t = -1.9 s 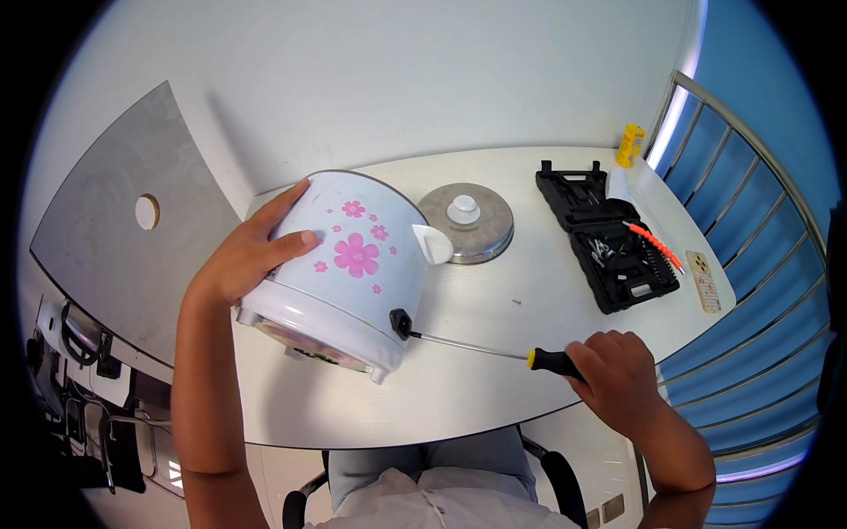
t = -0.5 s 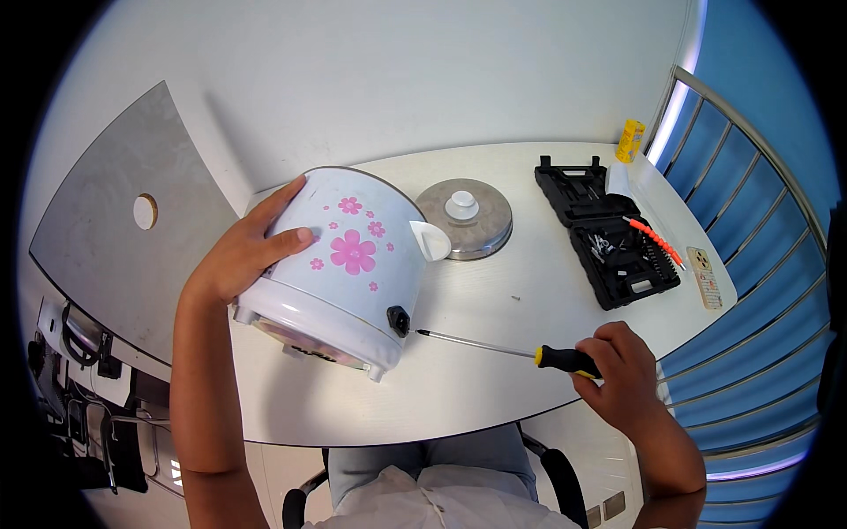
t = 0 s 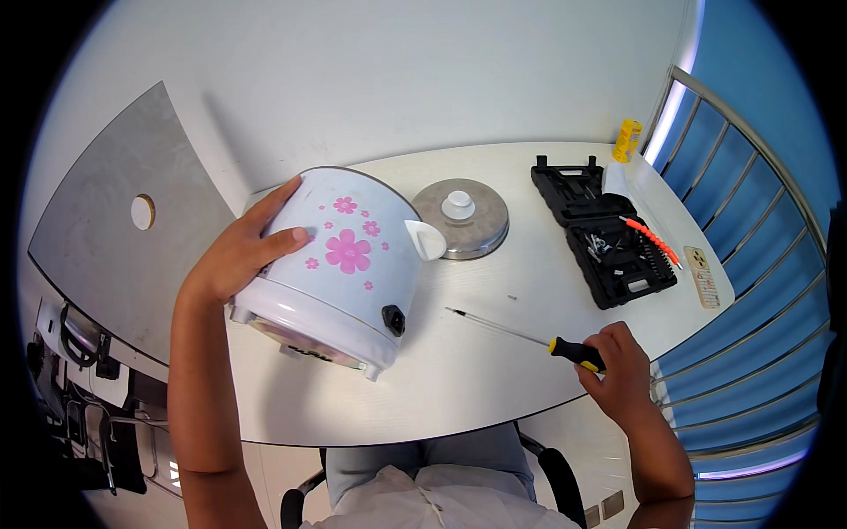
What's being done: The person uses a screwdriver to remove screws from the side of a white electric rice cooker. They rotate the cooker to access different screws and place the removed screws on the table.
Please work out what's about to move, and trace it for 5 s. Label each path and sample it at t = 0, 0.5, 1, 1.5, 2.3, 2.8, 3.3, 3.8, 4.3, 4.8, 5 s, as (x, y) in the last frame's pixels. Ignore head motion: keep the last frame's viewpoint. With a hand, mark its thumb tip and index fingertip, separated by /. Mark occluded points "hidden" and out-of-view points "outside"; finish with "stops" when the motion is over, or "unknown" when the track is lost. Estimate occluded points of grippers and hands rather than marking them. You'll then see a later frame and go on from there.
black and yellow screwdriver: (553, 346) (587, 337) (593, 340) (576, 359) (581, 371) (595, 370) (592, 383) (548, 404) (568, 346) (563, 370) (560, 381)
small metal screw: (450, 309) (503, 311) (513, 298) (507, 306) hidden hidden (493, 293) stops
left hand: (310, 236)/(297, 185) (309, 236)/(296, 185) (307, 234)/(294, 185) (283, 224)/(269, 177) (495, 322)/(511, 313) (500, 298)/(504, 295) (513, 331)/(518, 321) (467, 387)/(477, 370) (461, 422)/(473, 406) (461, 371)/(466, 359) (477, 340)/(481, 334)
right hand: (582, 369)/(591, 345) (621, 352)/(618, 338) (616, 367)/(618, 336) (593, 386)/(597, 367) (597, 398)/(602, 375) (607, 397)/(614, 375) (597, 412)/(607, 385) (554, 420)/(566, 393) (581, 374)/(592, 350) (577, 396)/(584, 371) (576, 408)/(578, 383)

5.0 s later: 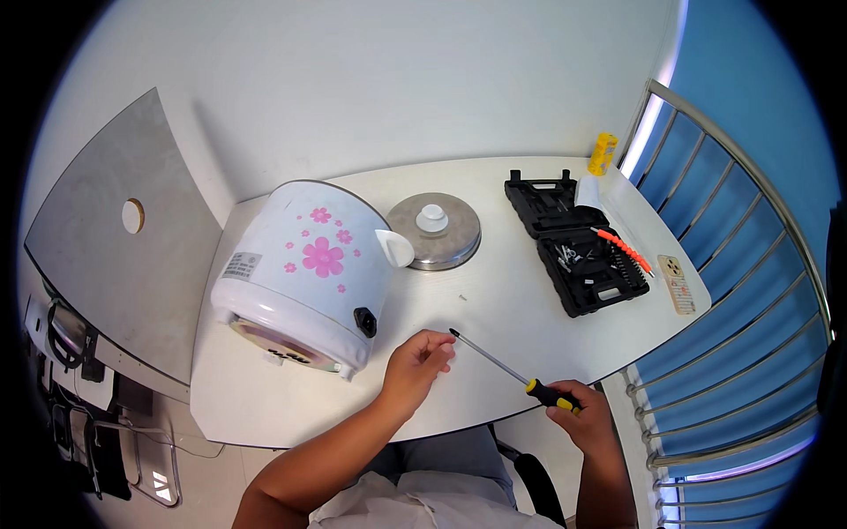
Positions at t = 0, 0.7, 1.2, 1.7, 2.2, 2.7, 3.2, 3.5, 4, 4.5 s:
white rice cooker with pink flowers: (304, 276) (304, 276) (304, 276) (296, 276) (269, 275) stops
black and yellow screwdriver: (532, 386) (564, 370) (580, 366) (388, 313) (320, 295) (326, 286) (331, 283) (338, 281) (337, 283) (342, 265)
left hand: (448, 347)/(453, 341) (486, 312)/(466, 309) (361, 425)/(346, 376) (220, 256)/(239, 233) (197, 272)/(222, 252) (196, 273)/(222, 253) stops
right hand: (548, 412)/(550, 389) (569, 400)/(576, 378) (542, 393)/(548, 370) (359, 328)/(371, 302) (308, 306)/(317, 283) (308, 299)/(316, 276) (314, 297)/(321, 276) (316, 295)/(325, 272) (326, 299)/(329, 273) (324, 290)/(321, 265)

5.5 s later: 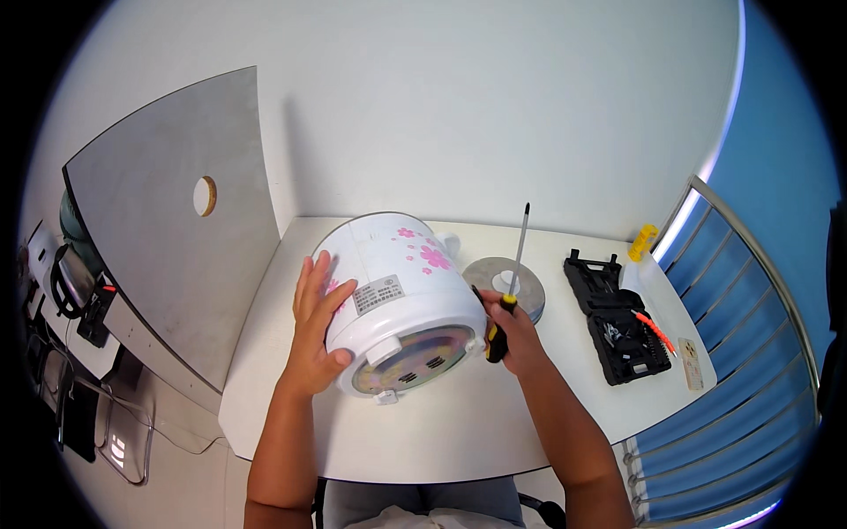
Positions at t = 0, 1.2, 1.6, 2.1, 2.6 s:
white rice cooker with pink flowers: (397, 304) (387, 293) (396, 290) stops
black and yellow screwdriver: (508, 302) (495, 345) (513, 334) (521, 327) (514, 331)
left hand: (353, 358)/(357, 283) (385, 221)/(379, 210) (406, 214)/(403, 211) stops
right hand: (492, 306)/(476, 293) (527, 360)/(520, 335) (540, 359)/(541, 330) (546, 356)/(550, 324) (542, 357)/(542, 329)

